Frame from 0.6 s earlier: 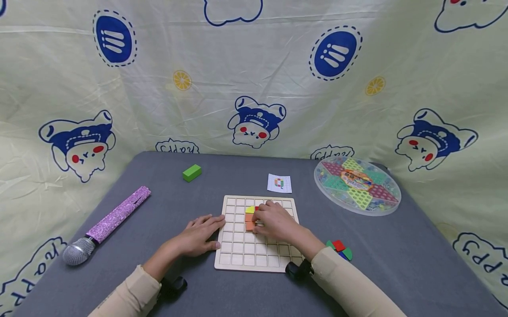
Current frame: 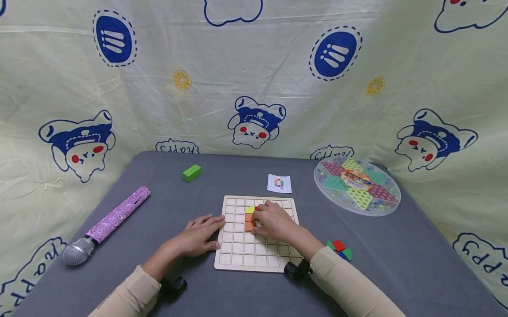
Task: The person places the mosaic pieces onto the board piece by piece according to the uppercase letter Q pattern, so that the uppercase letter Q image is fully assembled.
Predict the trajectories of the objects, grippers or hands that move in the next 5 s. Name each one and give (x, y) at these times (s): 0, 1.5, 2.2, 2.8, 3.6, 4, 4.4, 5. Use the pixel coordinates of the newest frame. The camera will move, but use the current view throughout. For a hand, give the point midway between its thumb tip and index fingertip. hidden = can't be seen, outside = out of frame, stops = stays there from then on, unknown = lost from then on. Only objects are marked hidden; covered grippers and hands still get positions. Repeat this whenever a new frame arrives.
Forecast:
green quarter-circle tile: (329, 244) (329, 244) (330, 246) (329, 249) (311, 247) (281, 243) (262, 241) (250, 236)
right hand: (262, 227) (335, 242) (337, 248) (337, 251) (319, 247) (291, 243) (272, 239) (262, 236)

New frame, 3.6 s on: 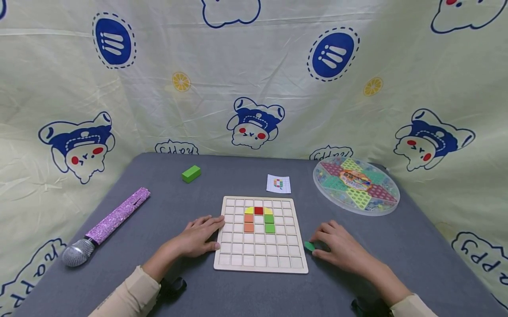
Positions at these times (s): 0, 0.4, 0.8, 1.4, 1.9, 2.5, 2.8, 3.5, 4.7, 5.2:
green quarter-circle tile: (310, 247) (280, 243) (261, 241) (249, 237) stops
right hand: (318, 247) (290, 243) (272, 239) (261, 236) (260, 236) (263, 235) (277, 233) (325, 237) (346, 246) (346, 247)

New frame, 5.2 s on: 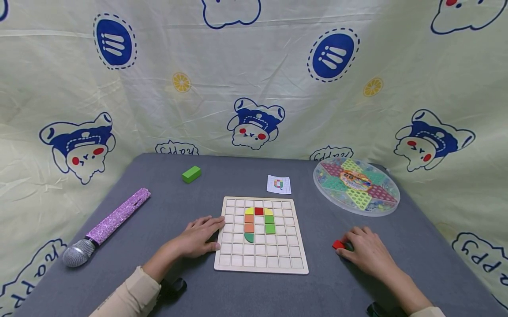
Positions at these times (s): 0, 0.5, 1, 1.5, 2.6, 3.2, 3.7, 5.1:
red square tile: (339, 246) (329, 244) (298, 241) (270, 239) (260, 238) stops
right hand: (347, 248) (337, 245) (307, 241) (279, 238) (271, 236) (270, 236) (284, 235) (355, 251)

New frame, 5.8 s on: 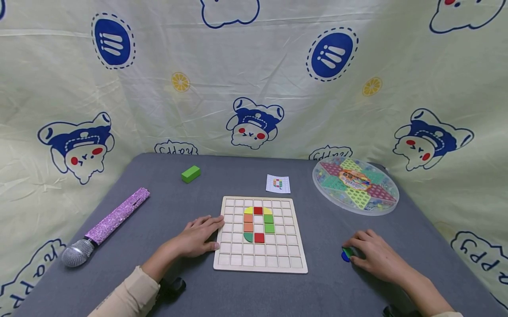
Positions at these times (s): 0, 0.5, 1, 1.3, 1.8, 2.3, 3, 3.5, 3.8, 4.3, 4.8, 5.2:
green quarter-circle tile: (348, 252) (340, 248) (306, 242) (287, 240) (272, 238) stops
right hand: (353, 252) (346, 248) (311, 242) (294, 239) (280, 236) (278, 235) (279, 236) (308, 239) (328, 246) (345, 254) stops

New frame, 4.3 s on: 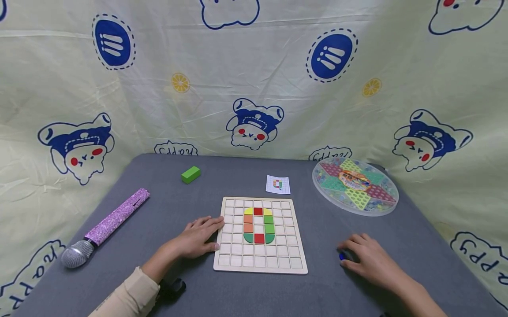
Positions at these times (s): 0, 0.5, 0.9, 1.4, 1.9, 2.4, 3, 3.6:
blue semicircle tile: (342, 256) (343, 257) (343, 257) (342, 257) (321, 252) (289, 245) (270, 248) (269, 249)
right hand: (345, 254) (348, 256) (348, 256) (347, 257) (328, 250) (297, 245) (278, 246) (278, 247)

